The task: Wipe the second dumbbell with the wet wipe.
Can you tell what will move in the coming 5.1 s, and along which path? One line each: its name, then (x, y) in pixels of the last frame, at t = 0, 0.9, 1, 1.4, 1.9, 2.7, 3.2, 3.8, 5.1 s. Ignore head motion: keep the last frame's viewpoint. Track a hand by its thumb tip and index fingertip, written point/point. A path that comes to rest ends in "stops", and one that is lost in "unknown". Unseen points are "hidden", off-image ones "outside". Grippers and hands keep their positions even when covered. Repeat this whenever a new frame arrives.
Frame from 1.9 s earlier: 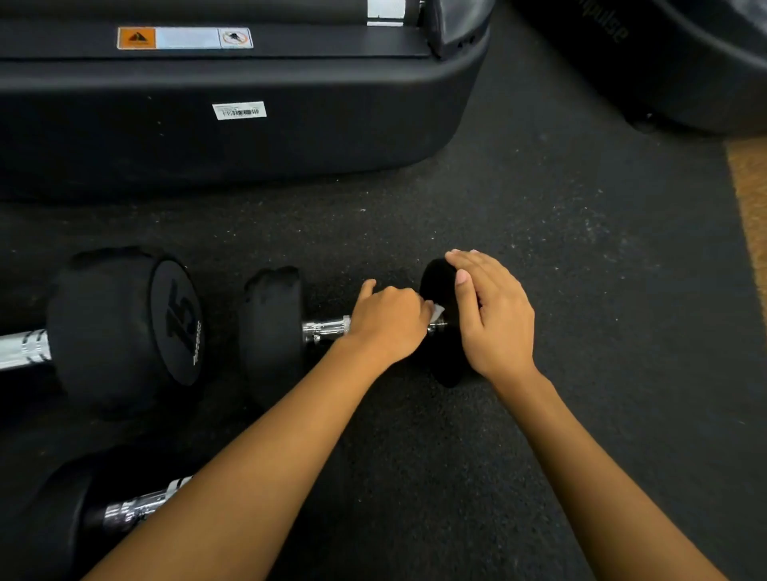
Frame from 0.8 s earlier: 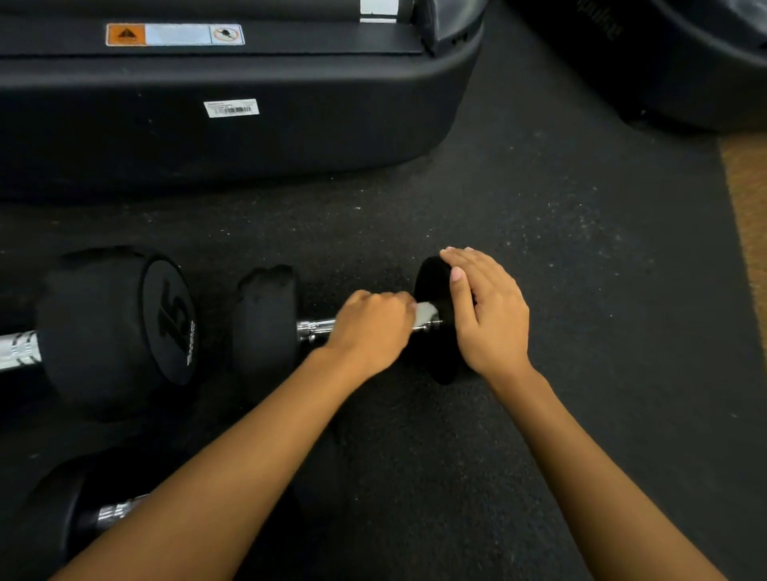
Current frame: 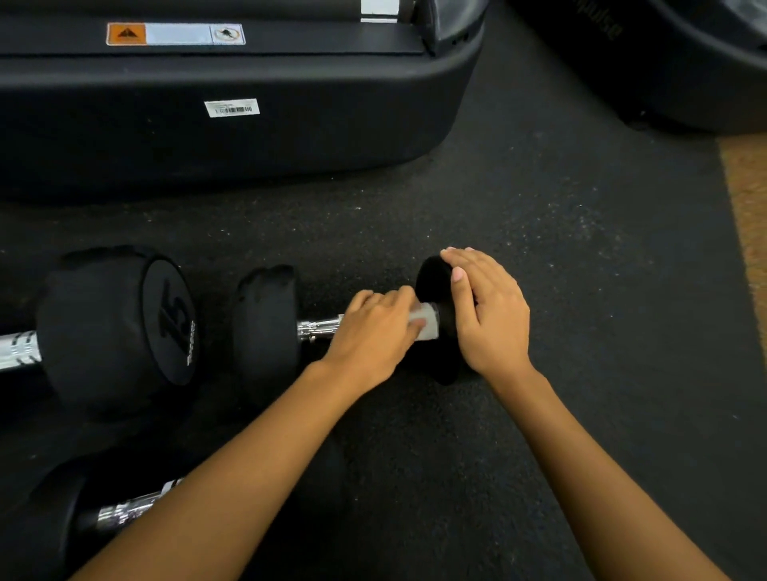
white wet wipe: (424, 321) (421, 326) (415, 327) (411, 329) (427, 313) (434, 313) (428, 323) (431, 324) (426, 313)
left hand: (425, 313)/(418, 299) (401, 336)/(409, 326) (399, 327)/(402, 325) (396, 344)/(405, 320) (419, 296)/(409, 308) (429, 303)/(419, 298) (408, 340)/(416, 319) (416, 341)/(423, 320) (421, 299)/(409, 301)

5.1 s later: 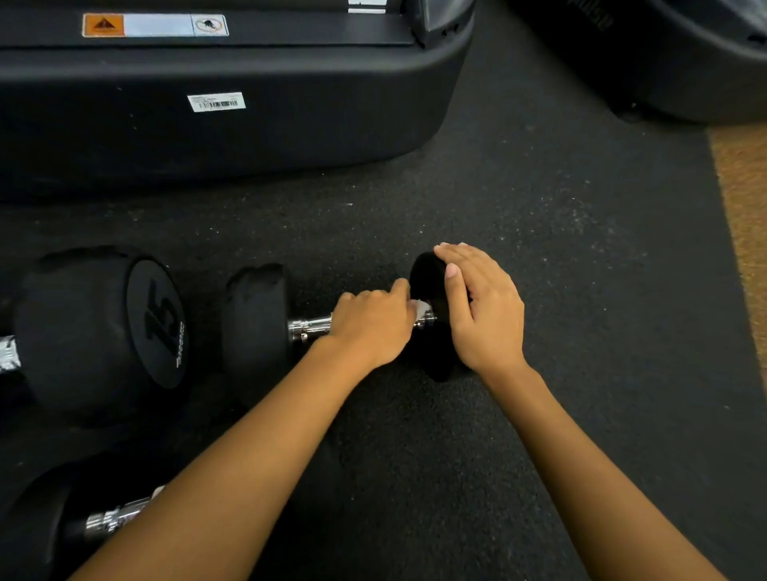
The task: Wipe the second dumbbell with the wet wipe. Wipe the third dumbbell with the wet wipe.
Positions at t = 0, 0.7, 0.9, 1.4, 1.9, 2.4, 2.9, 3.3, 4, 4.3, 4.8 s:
white wet wipe: (421, 310) (422, 322) (405, 322) (322, 394) (55, 543) (136, 515) (122, 525) (128, 514) (138, 513) (137, 513) (147, 514)
left hand: (416, 296)/(404, 298) (412, 333)/(416, 309) (398, 333)/(402, 317) (315, 407)/(314, 398) outside/(57, 544) (29, 505)/(80, 466) (25, 494)/(69, 454) stops
right hand: (456, 264)/(439, 247) (456, 264)/(440, 245) (455, 263)/(439, 244) (349, 365)/(347, 400) (87, 525)/(94, 517) (163, 500)/(164, 496) (139, 521)/(129, 498) (109, 528)/(120, 488) (134, 518)/(133, 484) (121, 517)/(127, 487) (129, 527)/(119, 489)

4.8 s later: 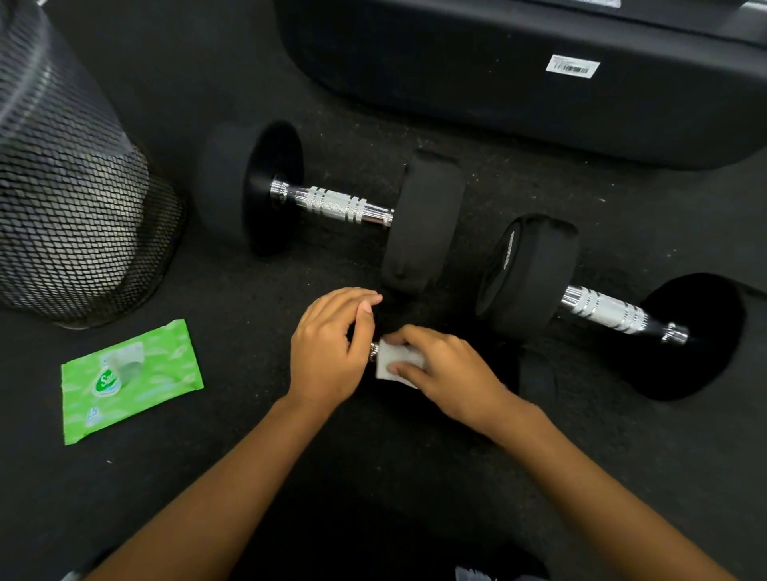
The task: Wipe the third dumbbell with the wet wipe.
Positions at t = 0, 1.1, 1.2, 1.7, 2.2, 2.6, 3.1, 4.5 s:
white wet wipe: (397, 362) (400, 351) (393, 355) (388, 356) (388, 360) (404, 363) (399, 357) (381, 346)
right hand: (387, 363)/(383, 335) (397, 334)/(398, 345) (391, 344)/(386, 340) (382, 356)/(376, 339) (401, 388)/(386, 351) (402, 364)/(402, 337) (398, 349)/(386, 332) (376, 329)/(380, 347)

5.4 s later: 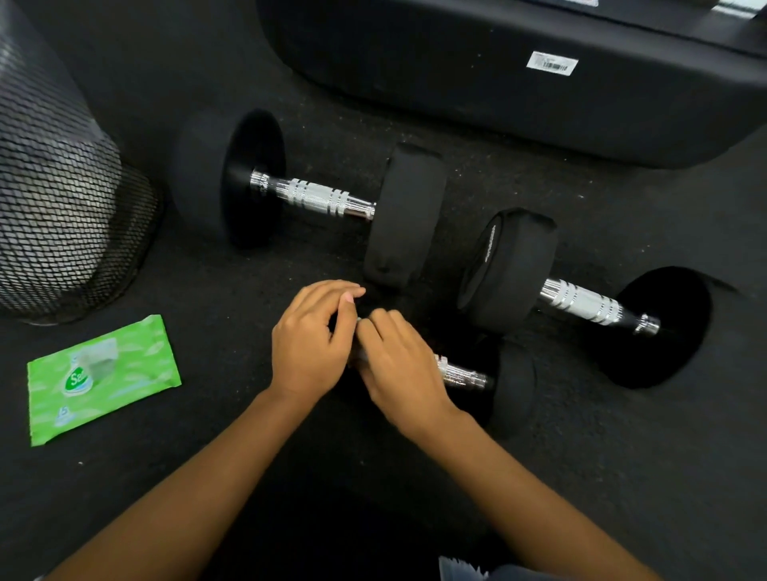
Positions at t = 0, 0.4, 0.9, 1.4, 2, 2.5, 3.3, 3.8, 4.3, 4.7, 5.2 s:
white wet wipe: (361, 341) (387, 351) (382, 354) (375, 352) (372, 349) (366, 348) (373, 342) (359, 344) (358, 347) (365, 348) (357, 349)
right hand: (361, 355)/(361, 342) (392, 364)/(391, 358) (384, 372)/(380, 341) (371, 355)/(362, 317) (362, 350)/(358, 319) (352, 345)/(364, 329) (368, 322)/(378, 329) (365, 356)/(363, 339) (363, 348)/(361, 341) (374, 354)/(372, 343) (367, 351)/(361, 336)

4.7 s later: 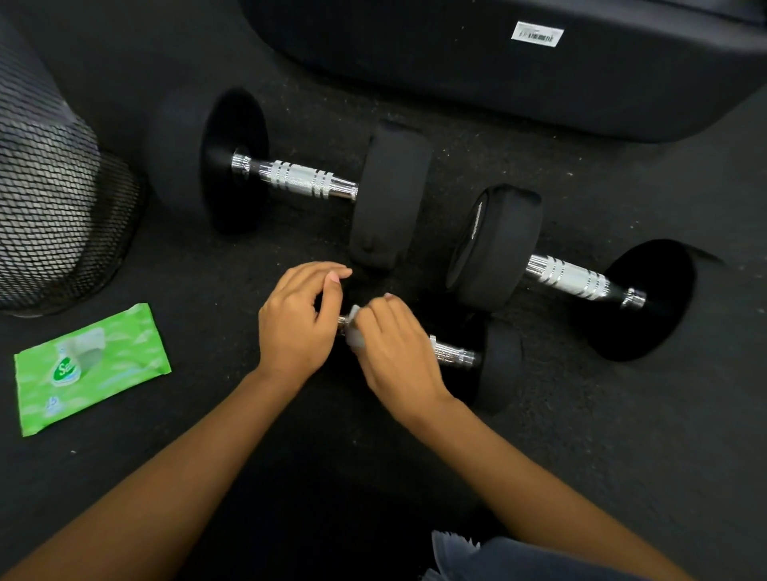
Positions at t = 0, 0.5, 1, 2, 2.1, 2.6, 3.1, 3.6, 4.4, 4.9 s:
white wet wipe: (354, 329) (345, 331) (352, 331) (363, 333) (359, 330) (376, 337) (362, 329) (352, 326) stops
right hand: (363, 335)/(359, 324) (356, 332)/(348, 317) (351, 330)/(348, 309) (365, 347)/(363, 321) (366, 344)/(364, 328) (367, 331)/(378, 315) (357, 319)/(354, 313) (346, 336)/(352, 311) (343, 315)/(346, 314) (346, 319)/(354, 314)

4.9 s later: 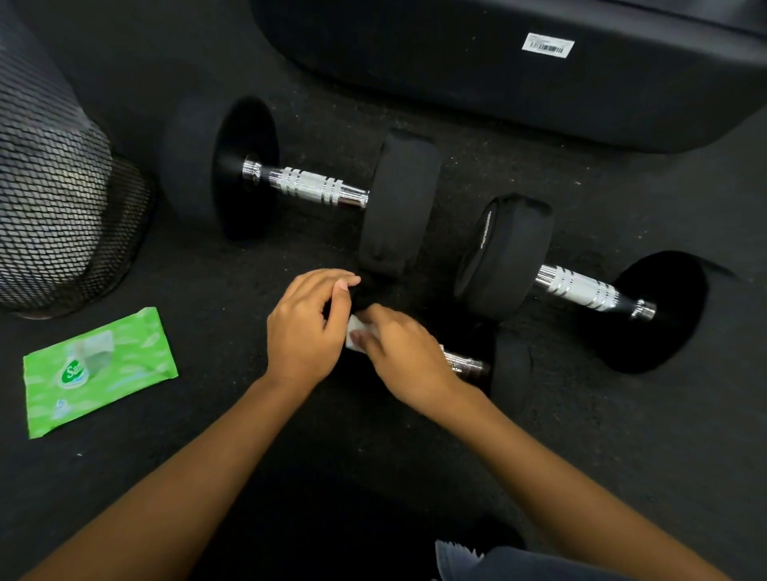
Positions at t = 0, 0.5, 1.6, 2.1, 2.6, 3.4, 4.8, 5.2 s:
white wet wipe: (356, 334) (355, 333) (399, 347) (428, 360) (446, 367) (442, 360) (452, 357) (458, 369)
left hand: (337, 279)/(356, 277) (339, 279)/(356, 278) (356, 285)/(366, 284) (419, 348)/(416, 338) (442, 372)/(446, 344) (455, 358)/(445, 342) (448, 347)/(432, 360) (458, 373)/(462, 348)
right hand: (354, 327)/(362, 322) (363, 335)/(363, 330) (402, 367)/(409, 336) (493, 354)/(496, 331) (504, 355)/(496, 326) stops

